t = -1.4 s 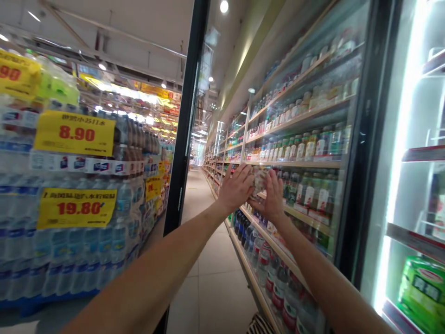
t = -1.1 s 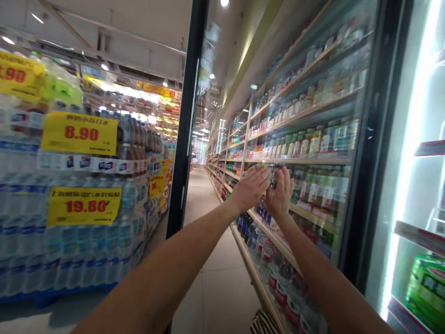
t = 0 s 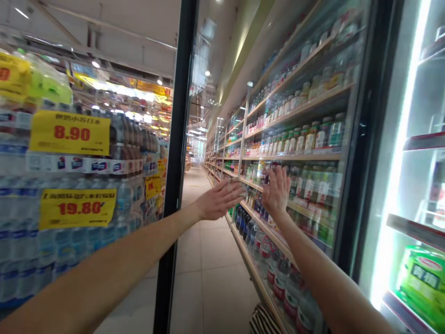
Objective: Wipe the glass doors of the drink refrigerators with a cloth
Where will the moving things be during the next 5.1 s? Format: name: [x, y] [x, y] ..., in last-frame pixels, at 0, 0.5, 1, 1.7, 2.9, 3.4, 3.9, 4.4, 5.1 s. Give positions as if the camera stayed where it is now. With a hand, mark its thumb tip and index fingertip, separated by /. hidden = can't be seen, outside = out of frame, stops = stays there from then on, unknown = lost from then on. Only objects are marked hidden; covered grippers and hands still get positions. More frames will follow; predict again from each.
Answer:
small pale patterned cloth: [238, 190] [219, 163] [236, 194] [212, 168] [231, 151] [249, 185] [243, 166] [238, 178] [213, 172]
left hand: [230, 196]/[244, 188] [222, 185]/[231, 171] [228, 202]/[243, 199] [214, 184]/[222, 170] [235, 169]/[242, 154] [247, 195]/[258, 185] [244, 184]/[253, 174] [237, 191]/[248, 184] [213, 190]/[224, 177]

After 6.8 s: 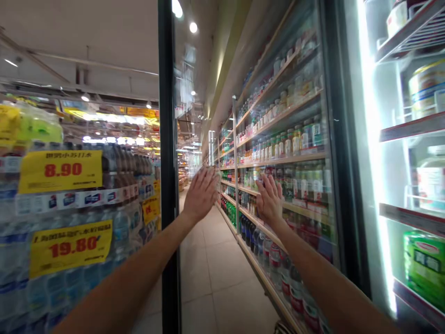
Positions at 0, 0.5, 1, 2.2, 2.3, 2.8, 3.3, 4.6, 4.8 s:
small pale patterned cloth: [211, 178] [232, 203] [222, 180] [213, 183] [223, 198] [210, 177] [228, 196] [195, 175] [220, 196]
left hand: [218, 196]/[223, 182] [227, 210]/[239, 201] [227, 197]/[235, 184] [217, 200]/[224, 184] [223, 214]/[231, 197] [217, 195]/[222, 180] [226, 211]/[235, 197] [208, 192]/[207, 174] [219, 206]/[229, 194]

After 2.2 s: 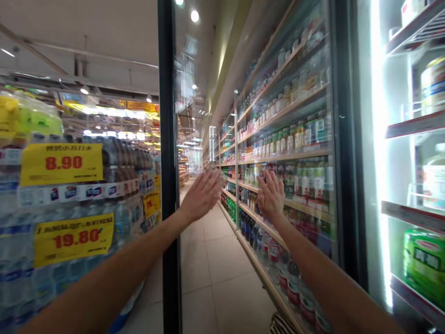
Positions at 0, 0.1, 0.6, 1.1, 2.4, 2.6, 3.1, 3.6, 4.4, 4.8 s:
small pale patterned cloth: [213, 178] [223, 194] [210, 172] [229, 192] [196, 170] [220, 192] [196, 175] [223, 205] [232, 189] [222, 193]
left hand: [217, 196]/[224, 180] [223, 209]/[231, 192] [217, 191]/[222, 175] [226, 207]/[236, 193] [208, 187]/[208, 169] [219, 202]/[229, 190] [207, 193]/[206, 176] [220, 215]/[231, 202] [235, 199]/[235, 179] [219, 215]/[210, 189]
right hand: [260, 191]/[257, 177] [259, 191]/[256, 178] [260, 191]/[257, 178] [260, 191]/[257, 178] [260, 191]/[257, 178] [259, 191]/[257, 177] [259, 192]/[257, 178] [259, 192]/[257, 178] [253, 198]/[246, 182] [219, 205]/[220, 190]

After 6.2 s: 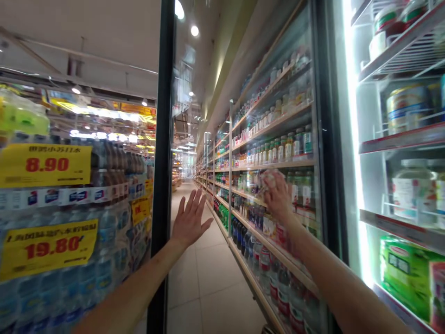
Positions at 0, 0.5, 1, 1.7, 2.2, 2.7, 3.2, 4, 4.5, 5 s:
small pale patterned cloth: [270, 182] [262, 176] [252, 182] [290, 190] [301, 182] [281, 201] [257, 216] [250, 224] [259, 224] [250, 230]
left hand: [213, 217]/[206, 195] [211, 215]/[206, 194] [211, 215]/[206, 195] [210, 217]/[207, 197] [210, 218]/[207, 198] [211, 221]/[208, 201] [212, 232]/[209, 210] [212, 244]/[209, 223] stops
right hand: [267, 191]/[264, 179] [264, 186]/[260, 171] [252, 194]/[245, 180] [285, 195]/[292, 180] [301, 183]/[302, 173] [278, 207]/[279, 194] [255, 224]/[248, 212] [252, 234]/[242, 222] [263, 235]/[255, 220] [256, 240]/[245, 227]

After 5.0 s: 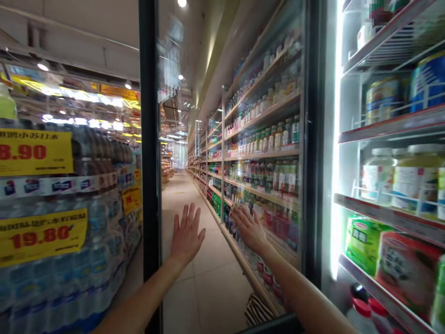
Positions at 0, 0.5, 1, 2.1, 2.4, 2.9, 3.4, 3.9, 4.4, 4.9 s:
small pale patterned cloth: [238, 214] [230, 220] [232, 208] [261, 216] [275, 216] [246, 221] [233, 222] [223, 205] [194, 200] [171, 205]
left hand: [201, 228]/[200, 209] [200, 236]/[201, 217] [195, 243]/[198, 224] [220, 243]/[226, 225] [221, 244]/[226, 226] [220, 246]/[225, 226] [202, 249]/[209, 229] [185, 253]/[193, 232] [170, 257]/[174, 232] [149, 246]/[149, 221]
right hand: [243, 223]/[233, 212] [230, 228]/[222, 216] [231, 221]/[224, 208] [262, 225]/[258, 211] [273, 223]/[277, 208] [252, 229]/[243, 215] [234, 229]/[224, 219] [221, 219]/[214, 207] [195, 215]/[186, 202] [172, 220]/[160, 208]

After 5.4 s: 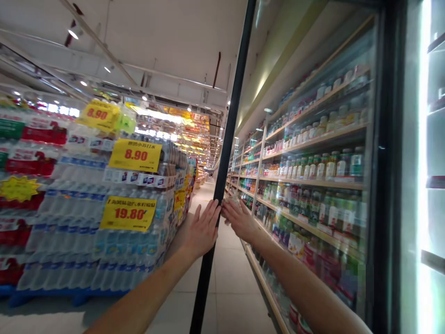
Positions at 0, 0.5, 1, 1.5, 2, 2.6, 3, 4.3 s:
small pale patterned cloth: [229, 206] [249, 180] [289, 179] [300, 187] [310, 195] [346, 204] [327, 207] [340, 232]
black-framed glass refrigerator door: [296, 183] [295, 179] [290, 181] [283, 181] [281, 183] stops
left hand: [217, 227]/[220, 207] [230, 210]/[235, 193] [249, 197]/[251, 181] [265, 197]/[262, 180] [280, 213]/[280, 195] [283, 218]/[280, 196] [282, 219]/[280, 197] [279, 230]/[279, 209]
right hand: [230, 215]/[220, 205] [245, 191]/[238, 179] [284, 188]/[281, 175] [303, 194]/[295, 180] [311, 204]/[302, 190] [337, 209]/[336, 195] [323, 215]/[318, 201] [331, 237]/[334, 221]

